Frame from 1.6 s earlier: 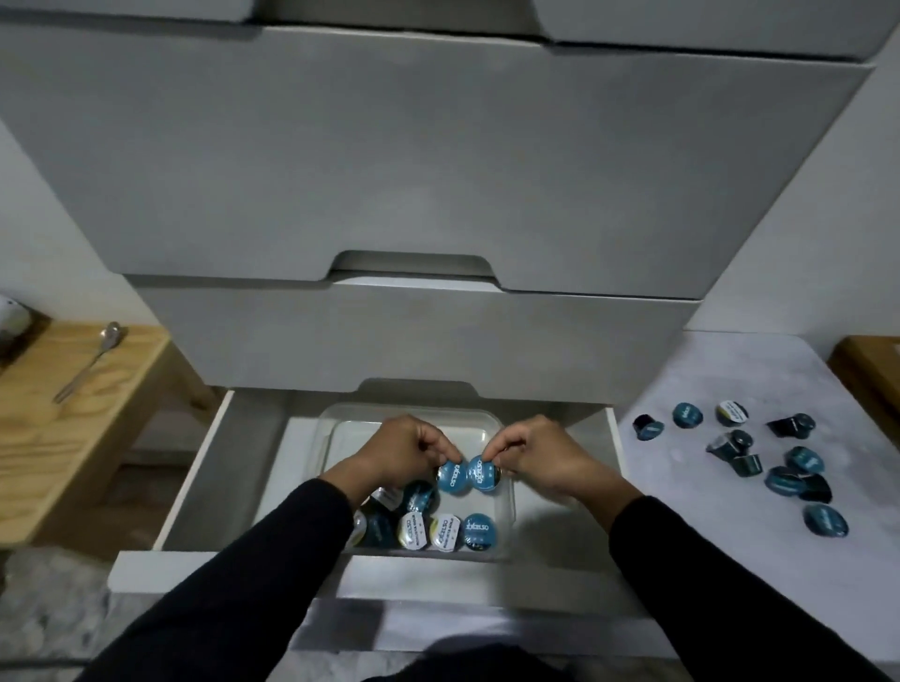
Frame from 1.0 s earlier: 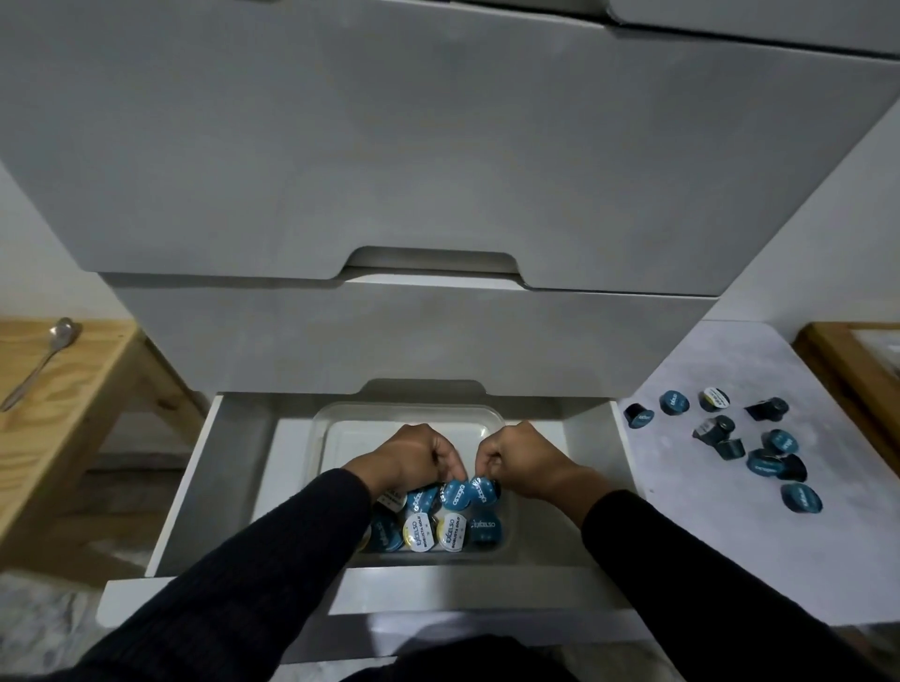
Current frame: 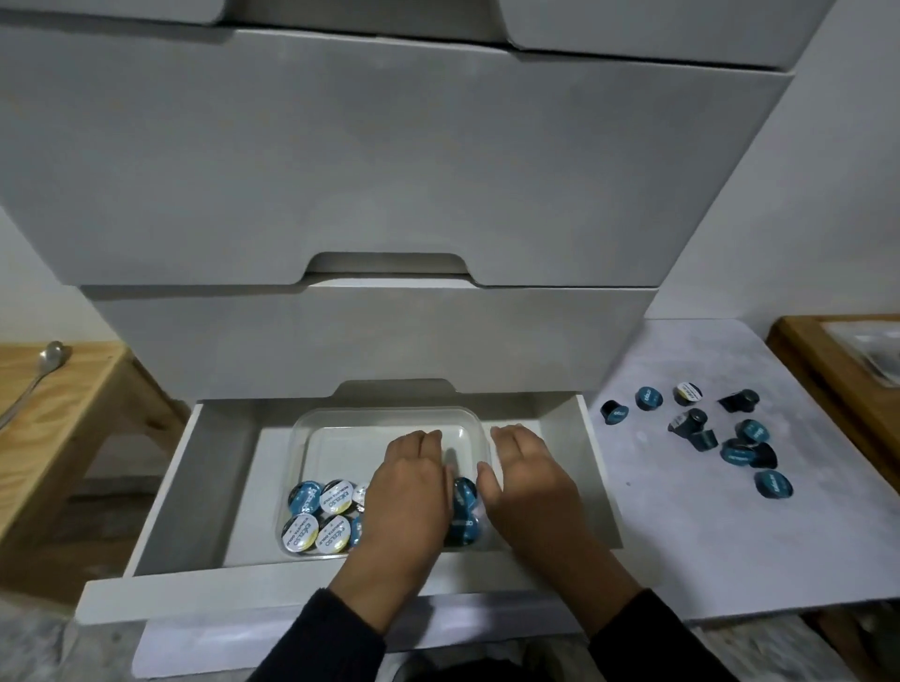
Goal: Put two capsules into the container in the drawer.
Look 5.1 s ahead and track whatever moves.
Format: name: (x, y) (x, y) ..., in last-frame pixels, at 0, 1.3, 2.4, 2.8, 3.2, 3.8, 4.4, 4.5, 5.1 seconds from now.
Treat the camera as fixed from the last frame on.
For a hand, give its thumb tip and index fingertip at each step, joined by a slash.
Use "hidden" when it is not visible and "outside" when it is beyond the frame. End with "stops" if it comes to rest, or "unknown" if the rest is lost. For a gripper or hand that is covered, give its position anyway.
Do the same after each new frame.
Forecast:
teal-lidded capsule: (703, 440) (702, 440) (705, 455) (695, 413) (581, 406) (349, 454) (345, 468) (341, 469) (331, 471)
teal-lidded capsule: (772, 484) (772, 482) (771, 472) (769, 413) (663, 395) (379, 449) (363, 457) (355, 457) (343, 464)
left hand: (450, 448)/(441, 413) (731, 446)/(717, 418) (715, 444)/(722, 435) (714, 402)/(744, 388) (605, 393)/(634, 379) (324, 436)/(345, 432) (317, 443)/(335, 440) (314, 443)/(330, 442) (306, 450)/(316, 442)
right hand: (491, 464)/(496, 456) (783, 487)/(772, 467) (784, 475)/(772, 467) (780, 420)/(782, 408) (670, 402)/(675, 384) (391, 446)/(384, 439) (377, 455)/(371, 450) (372, 458)/(364, 451) (352, 455)/(351, 441)

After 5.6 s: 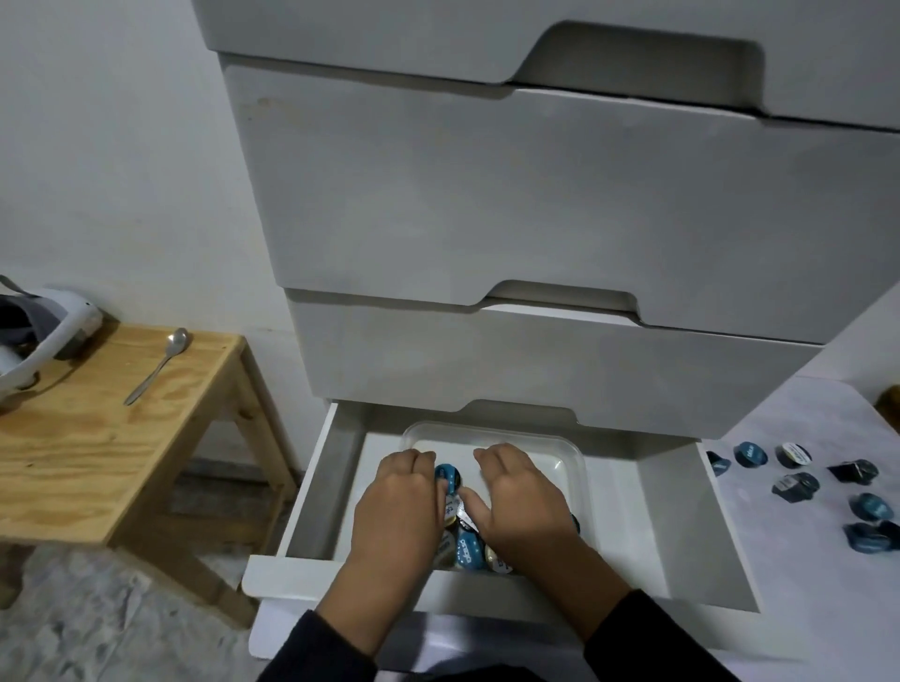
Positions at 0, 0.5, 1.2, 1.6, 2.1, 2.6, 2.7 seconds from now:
left hand: (445, 463)/(437, 434) (679, 520)/(656, 471) (892, 573)/(876, 547) (892, 543)/(881, 526) (860, 524)/(875, 523) (847, 535)/(854, 528) (848, 531)/(859, 524)
right hand: (462, 481)/(473, 445) (705, 521)/(682, 471) outside outside outside/(886, 535) outside/(899, 540) outside

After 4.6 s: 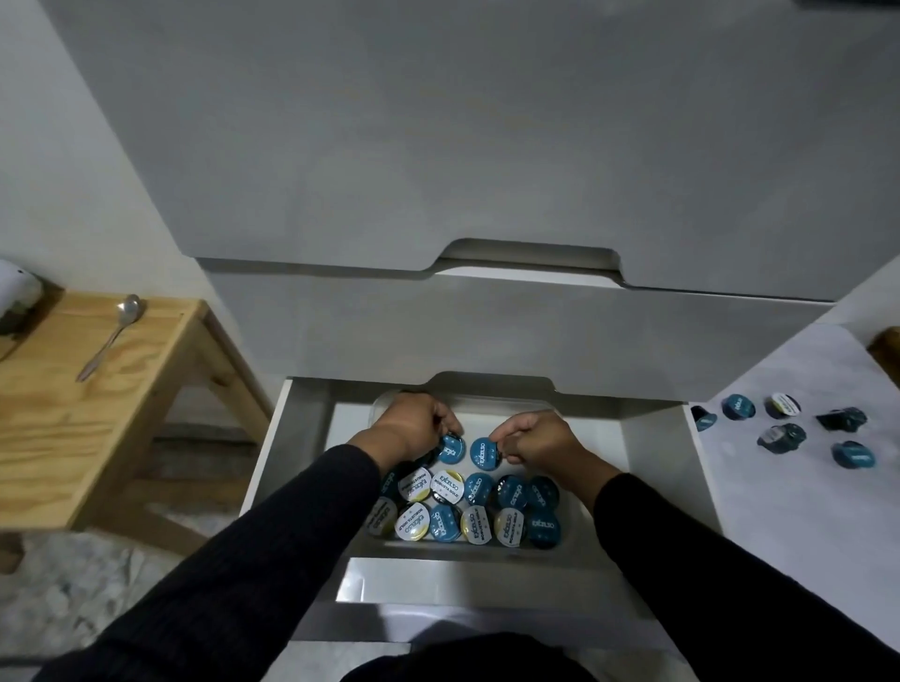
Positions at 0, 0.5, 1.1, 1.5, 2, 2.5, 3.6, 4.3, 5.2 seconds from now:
teal-lidded capsule: (702, 418) (702, 418) (702, 418) (702, 418) (702, 418) (713, 419) (815, 430) (562, 450) (509, 448)
teal-lidded capsule: (738, 406) (738, 406) (738, 406) (738, 406) (738, 406) (737, 405) (832, 414) (601, 448) (537, 456)
left hand: (440, 422)/(462, 431) (446, 438)/(462, 434) (514, 440)/(497, 413) (726, 488)/(708, 447) (782, 460)/(763, 426) (716, 419)/(716, 408) (803, 428)/(810, 418) (545, 434)/(556, 435) (505, 430)/(513, 432)
right hand: (504, 447)/(491, 442) (495, 447)/(489, 436) (547, 464)/(549, 447) (770, 480)/(753, 440) (822, 465)/(805, 431) (755, 405)/(732, 391) (864, 412)/(847, 403) (622, 437)/(609, 434) (556, 436)/(537, 444)

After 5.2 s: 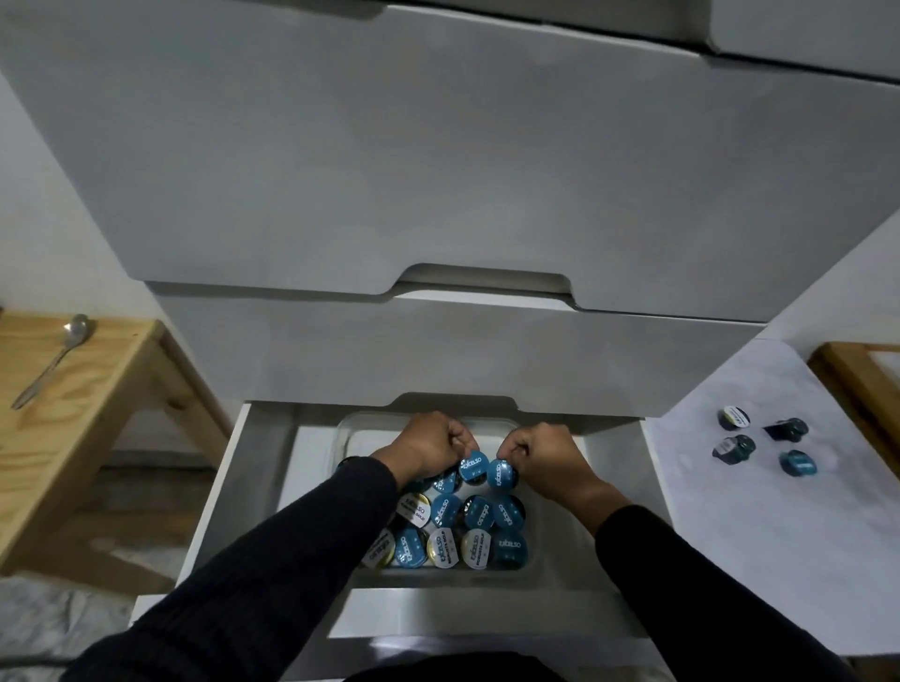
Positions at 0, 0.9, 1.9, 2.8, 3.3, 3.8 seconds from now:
white-lidded capsule: (726, 450) (726, 450) (726, 450) (724, 451) (710, 446) (706, 450)
left hand: (468, 449)/(477, 450) (478, 451)/(464, 419) (816, 522)/(777, 481) (738, 437)/(741, 441) (705, 439)/(716, 432) (704, 445)/(712, 437)
right hand: (518, 454)/(500, 462) (506, 463)/(511, 447) (819, 523)/(815, 483) (746, 457)/(731, 440) (751, 436)/(735, 438) (743, 448)/(758, 462)

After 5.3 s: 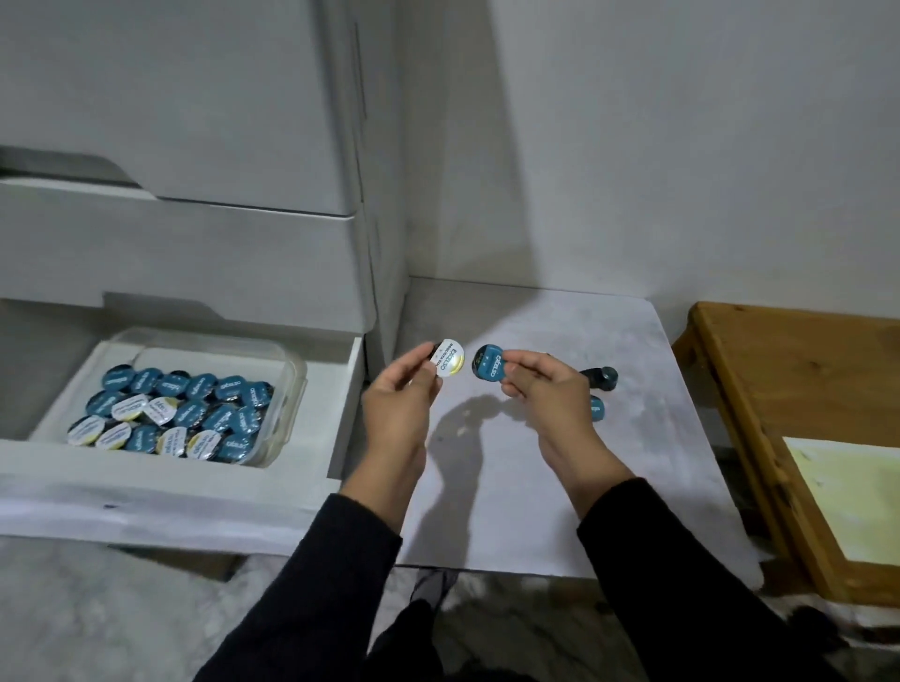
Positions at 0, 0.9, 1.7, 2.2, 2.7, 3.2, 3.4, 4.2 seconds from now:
white-lidded capsule: (447, 357) (138, 338) (144, 351) (143, 352) (134, 351) stops
teal-lidded capsule: (488, 363) (155, 349) (170, 347) (167, 354) stops
left hand: (430, 365)/(432, 343) (107, 344)/(108, 330) (113, 344)/(109, 335) (103, 345)/(109, 341) (94, 345)/(108, 348) (90, 364)/(102, 355) (95, 347)/(105, 326) (474, 441)/(473, 405)
right hand: (507, 368)/(503, 355) (166, 352)/(164, 342) (180, 349)/(175, 338) (180, 355)/(171, 346) (153, 360)/(166, 343) (111, 364)/(146, 344) (136, 356)/(166, 329) (526, 469)/(543, 458)

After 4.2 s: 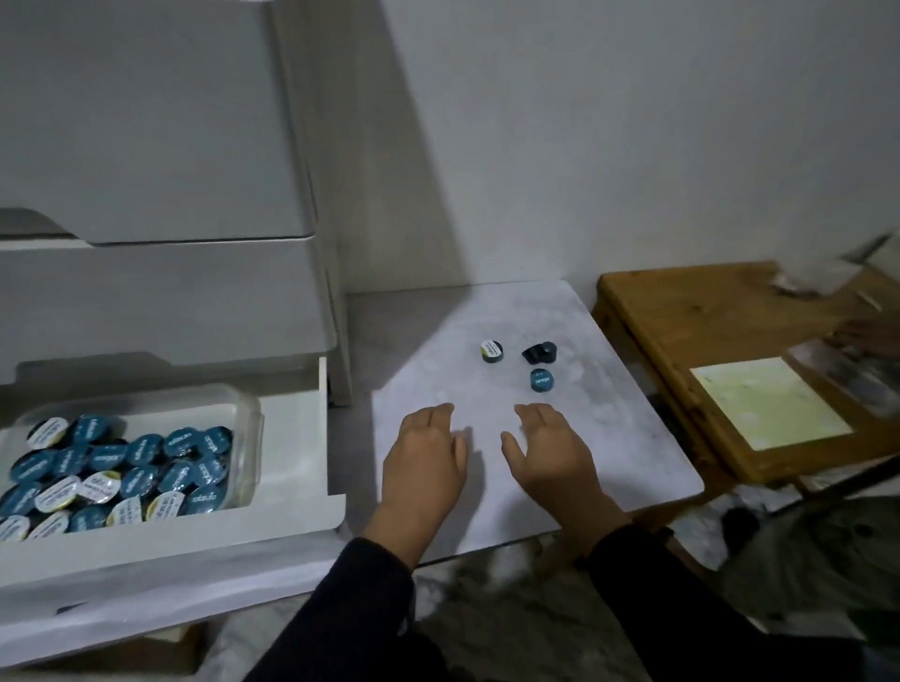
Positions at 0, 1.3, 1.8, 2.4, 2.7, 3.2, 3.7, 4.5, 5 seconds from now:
white-lidded capsule: (491, 350) (494, 365) (471, 368) (244, 392) (119, 410) (124, 415) stops
teal-lidded capsule: (541, 380) (530, 391) (504, 374) (279, 397) (139, 416) (146, 414) (154, 421) (162, 420) (162, 420)
left hand: (460, 425)/(448, 394) (485, 360)/(494, 354) (460, 372)/(473, 358) (213, 401)/(219, 378) (80, 415)/(89, 401) (91, 419)/(95, 406) (88, 427)/(91, 416) (87, 422)/(90, 403) (257, 403)/(247, 368)
right hand: (508, 440)/(517, 428) (537, 389)/(528, 380) (520, 383)/(513, 373) (298, 395)/(287, 387) (155, 416)/(139, 410) (156, 414)/(142, 407) (165, 419)/(146, 414) (117, 444)/(149, 421) (279, 418)/(306, 401)

